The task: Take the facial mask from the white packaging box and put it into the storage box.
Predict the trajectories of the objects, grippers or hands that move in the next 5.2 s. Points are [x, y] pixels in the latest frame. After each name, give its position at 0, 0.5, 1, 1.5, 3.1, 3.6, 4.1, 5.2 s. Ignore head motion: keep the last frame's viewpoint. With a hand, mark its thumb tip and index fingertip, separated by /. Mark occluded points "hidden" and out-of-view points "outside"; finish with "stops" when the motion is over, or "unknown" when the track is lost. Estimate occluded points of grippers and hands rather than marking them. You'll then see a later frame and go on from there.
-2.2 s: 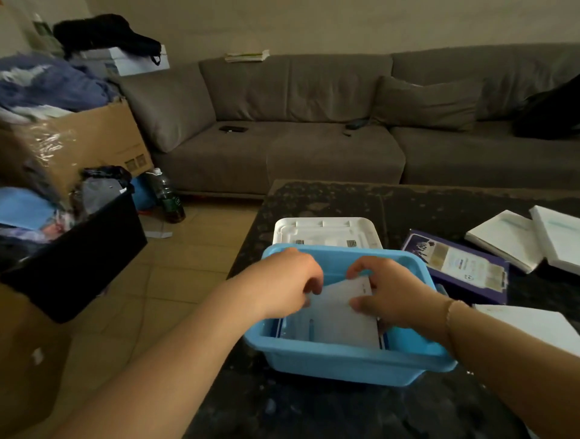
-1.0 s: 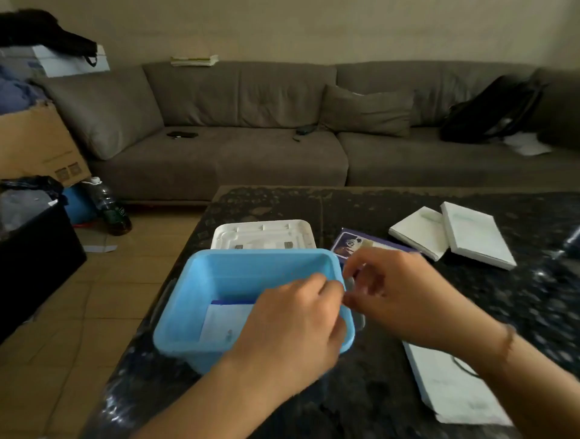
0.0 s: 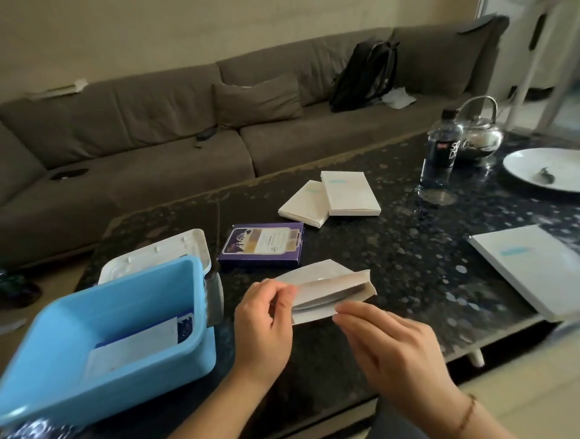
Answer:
open white packaging box: [324, 290] [321, 281] [324, 286] [333, 293] [329, 296] [307, 311] stops
white facial mask sachet: hidden hidden hidden hidden [360, 364] [271, 350] [132, 329] [120, 347]
left hand: [292, 284]/[295, 293] [285, 266]/[292, 279] [289, 271]/[296, 281] [300, 282]/[304, 290] [310, 316]/[313, 323] unknown
right hand: [345, 326]/[334, 317] [317, 304]/[321, 290] [331, 315]/[331, 318] [356, 324]/[338, 323] [377, 366]/[369, 382] unknown

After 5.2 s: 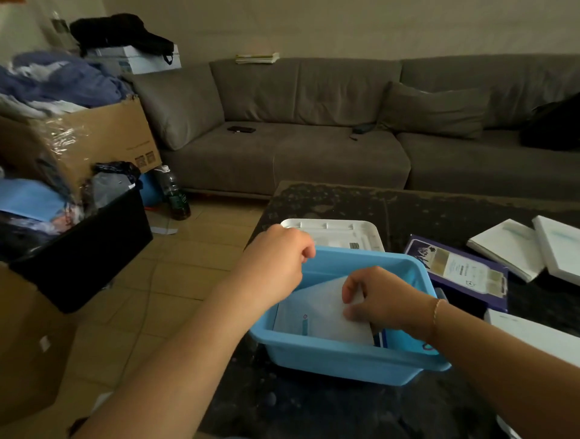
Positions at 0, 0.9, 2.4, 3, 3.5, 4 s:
open white packaging box: [539, 348] [539, 348] outside outside outside [552, 391]
white facial mask sachet: [324, 313] [331, 324] [323, 318] stops
left hand: [291, 255]/[312, 257] [324, 276]/[337, 277] outside outside outside outside
right hand: [343, 311]/[342, 303] [361, 309]/[354, 309] outside outside unknown

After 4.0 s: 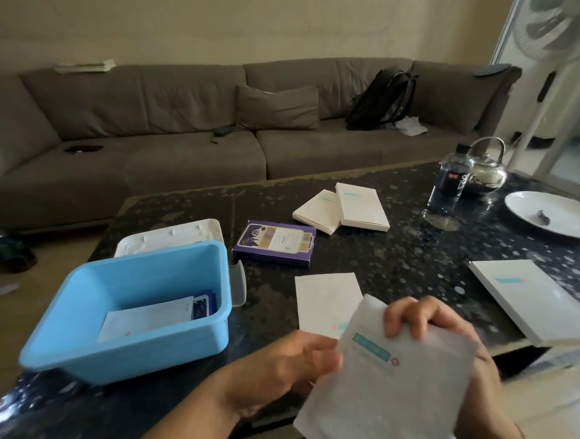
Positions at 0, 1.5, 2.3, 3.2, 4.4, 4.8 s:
open white packaging box: [330, 306] [330, 306] [330, 306] [330, 306] [330, 306] [340, 291]
white facial mask sachet: [391, 380] [123, 264] [131, 314] [145, 320] stops
left hand: [351, 353]/[375, 355] [85, 269]/[78, 236] [69, 266]/[75, 258] [118, 307]/[133, 310] [314, 355]/[314, 353] [305, 271]/[314, 280]
right hand: [428, 337]/[417, 331] [150, 254]/[153, 258] [145, 313]/[143, 311] [180, 310]/[169, 310] [383, 298]/[374, 294] [354, 314]/[344, 300]

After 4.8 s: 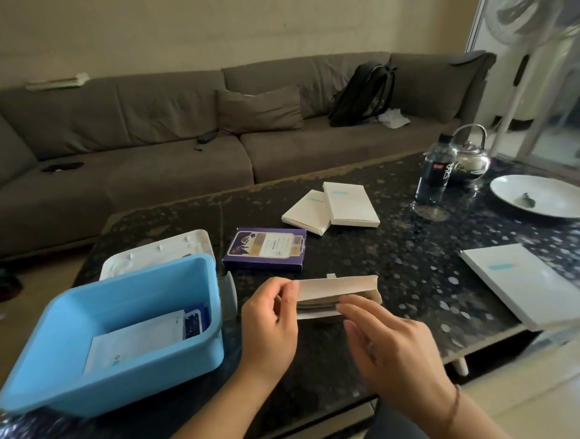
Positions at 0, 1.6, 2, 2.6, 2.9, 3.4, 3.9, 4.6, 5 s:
open white packaging box: [333, 295] [306, 338] stops
white facial mask sachet: hidden hidden [232, 268] [134, 277] [131, 296] [143, 335] [152, 340] [135, 341] [135, 341]

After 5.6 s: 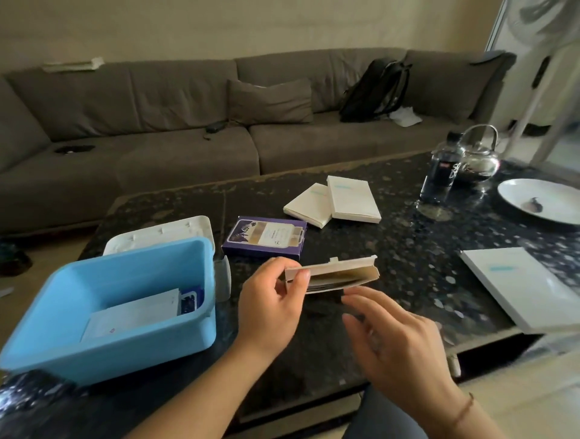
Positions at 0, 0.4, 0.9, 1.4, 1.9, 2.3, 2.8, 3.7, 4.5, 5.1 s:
open white packaging box: [331, 274] [335, 280] [336, 294] [330, 341] stops
white facial mask sachet: hidden hidden [358, 340] [351, 314] [344, 283] [272, 270] [178, 238] [160, 310] [127, 317] [127, 317]
left hand: [305, 269]/[307, 270] [312, 274]/[314, 277] [316, 306]/[318, 310] [317, 397]/[334, 373] [343, 303]/[350, 289] [258, 271]/[259, 264] [107, 261]/[103, 250] [103, 320]/[121, 319] [137, 276]/[151, 262] [323, 381]/[322, 370]
right hand: [347, 313]/[342, 300] [313, 312]/[323, 293] [378, 365]/[365, 362] unknown

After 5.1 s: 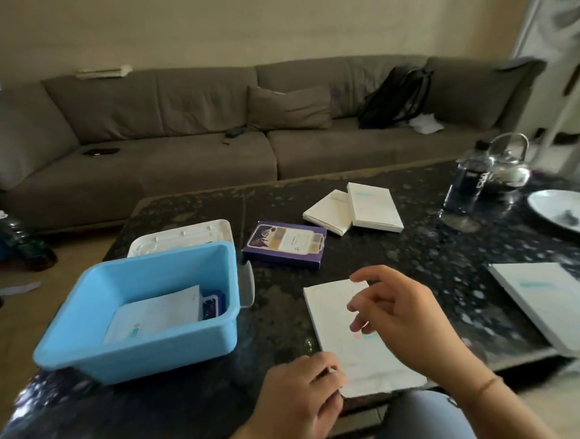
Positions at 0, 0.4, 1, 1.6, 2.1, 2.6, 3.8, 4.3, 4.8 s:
open white packaging box: [358, 337] [358, 292] [360, 293] [380, 318] [384, 286] stops
white facial mask sachet: hidden hidden hidden [396, 351] [378, 337] [359, 323] [162, 289] [163, 311] [170, 315]
left hand: [347, 395]/[347, 383] [334, 288]/[335, 290] [338, 283]/[341, 286] [357, 314]/[358, 317] [331, 381]/[349, 353] [359, 332]/[364, 320] [102, 257]/[109, 247] [131, 317]/[157, 310] [165, 312]/[162, 300]
right hand: [355, 295]/[349, 280] [401, 317]/[395, 313] [370, 326]/[364, 314] [425, 377]/[408, 363] unknown

